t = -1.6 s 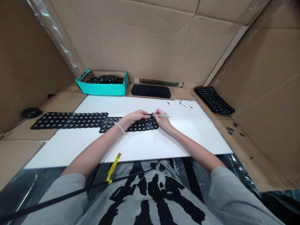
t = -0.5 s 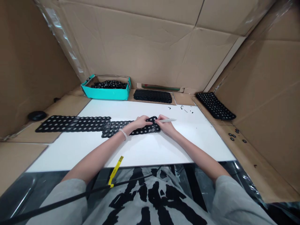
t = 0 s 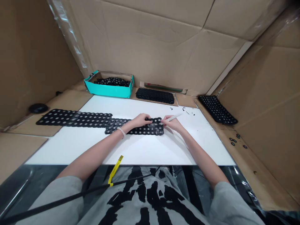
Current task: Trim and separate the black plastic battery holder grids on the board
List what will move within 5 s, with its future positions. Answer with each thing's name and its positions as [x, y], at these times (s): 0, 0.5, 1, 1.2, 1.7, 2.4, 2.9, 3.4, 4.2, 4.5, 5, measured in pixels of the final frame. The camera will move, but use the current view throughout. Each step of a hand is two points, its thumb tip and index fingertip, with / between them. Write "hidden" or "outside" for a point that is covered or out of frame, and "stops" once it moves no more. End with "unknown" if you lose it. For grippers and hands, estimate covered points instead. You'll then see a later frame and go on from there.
black plastic battery holder grid: [135, 128] [135, 127] [136, 128] [136, 128] [135, 129] [139, 129] [139, 129] [140, 130] [145, 129] stops
white craft knife: [173, 117] [168, 119] [169, 119] [169, 120] [165, 123] [168, 119] [168, 119] [168, 119] [174, 115] [172, 120] [168, 121]
right hand: [159, 119]/[163, 122] [157, 119]/[160, 122] [158, 119]/[161, 123] [158, 120]/[161, 123] [156, 121]/[159, 124] [156, 118]/[160, 122] [156, 120]/[159, 123] [156, 120]/[160, 124] [162, 117]/[165, 121] [160, 117]/[161, 119] [157, 121]/[156, 122]

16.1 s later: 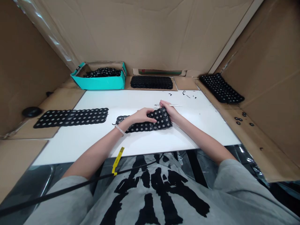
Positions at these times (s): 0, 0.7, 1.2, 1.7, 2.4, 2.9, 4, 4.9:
black plastic battery holder grid: [145, 122] [145, 123] [146, 120] [150, 119] [149, 120] [148, 120] [153, 121] [151, 121]
white craft knife: [170, 105] [169, 105] [175, 102] [175, 103] [166, 109] stops
left hand: [156, 121]/[155, 117] [160, 118]/[159, 117] [147, 119]/[145, 118] [149, 115]/[149, 115] [151, 114]/[149, 115] [150, 119]/[149, 115] [150, 116]/[148, 116] [149, 121]/[149, 115]
right hand: [160, 100]/[162, 106] [159, 100]/[162, 107] [165, 96]/[167, 104] [166, 97]/[165, 100] [155, 112]/[156, 112] [155, 113]/[156, 115] [153, 112]/[156, 113] [154, 115]/[156, 116]

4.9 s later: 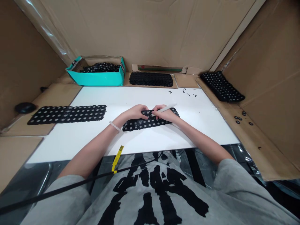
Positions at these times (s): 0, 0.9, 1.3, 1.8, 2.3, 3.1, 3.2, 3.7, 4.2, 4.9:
black plastic battery holder grid: [150, 119] [151, 118] [154, 118] [155, 119] [154, 118] [159, 118] [159, 118] [159, 118] [159, 118] [163, 118]

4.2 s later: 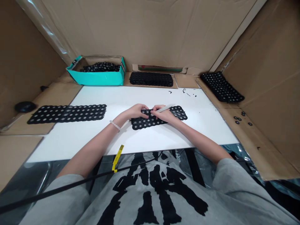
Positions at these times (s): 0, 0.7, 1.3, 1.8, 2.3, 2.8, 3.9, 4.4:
left hand: [148, 118]/[149, 112] [148, 115]/[146, 115] [149, 114]/[146, 114] [147, 116]/[149, 109] [148, 116]/[150, 108] [145, 113]/[142, 114] [145, 115]/[145, 112] [144, 115]/[146, 108]
right hand: [152, 112]/[155, 115] [152, 110]/[155, 112] [150, 108]/[153, 112] [151, 110]/[154, 114] [150, 111]/[154, 114] [146, 106]/[150, 110] stops

